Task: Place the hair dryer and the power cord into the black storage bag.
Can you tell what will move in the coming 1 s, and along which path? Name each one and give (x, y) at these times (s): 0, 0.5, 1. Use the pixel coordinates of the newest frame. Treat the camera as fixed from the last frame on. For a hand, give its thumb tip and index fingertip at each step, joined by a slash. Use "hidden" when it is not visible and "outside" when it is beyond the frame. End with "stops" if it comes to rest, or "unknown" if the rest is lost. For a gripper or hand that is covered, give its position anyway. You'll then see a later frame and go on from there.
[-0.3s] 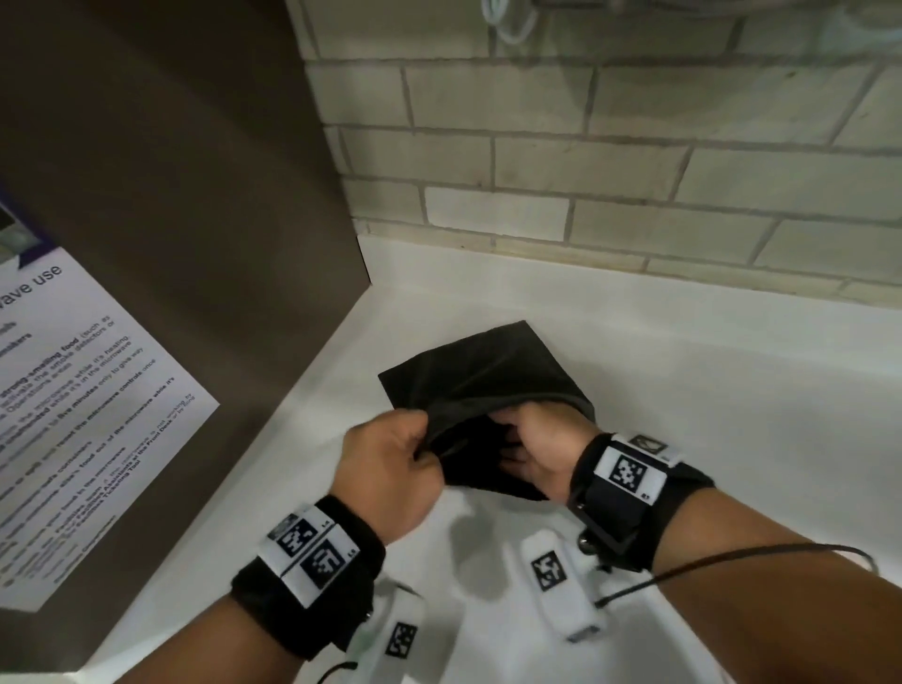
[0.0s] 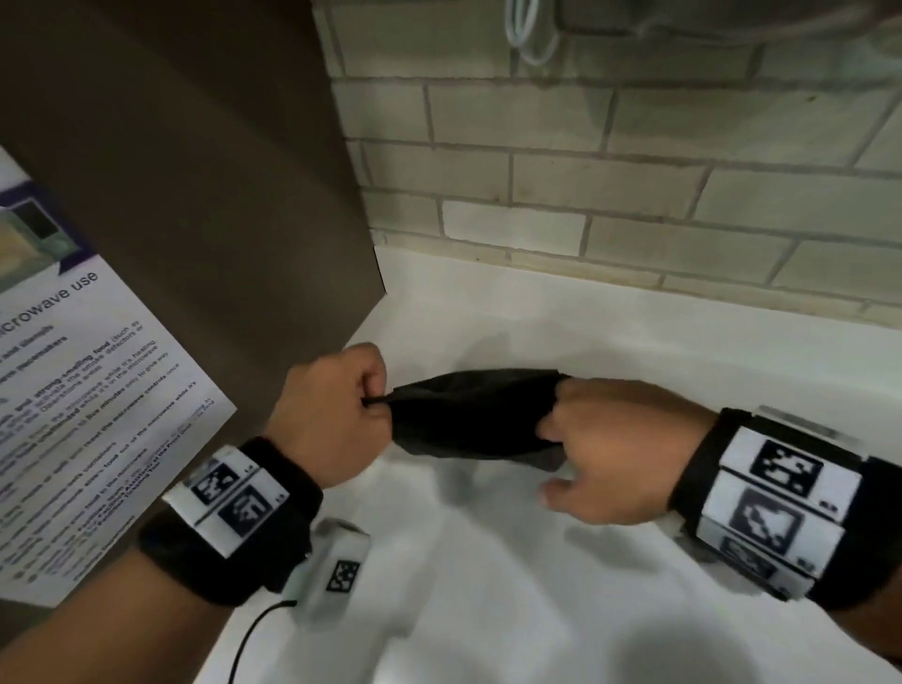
black fabric storage bag: (474, 416) (389, 335) (380, 367)
left hand: (368, 414)/(372, 408) (220, 205)/(257, 226) (302, 234)/(313, 245)
right hand: (537, 477)/(557, 470) (507, 304)/(520, 328) (457, 289)/(458, 305)

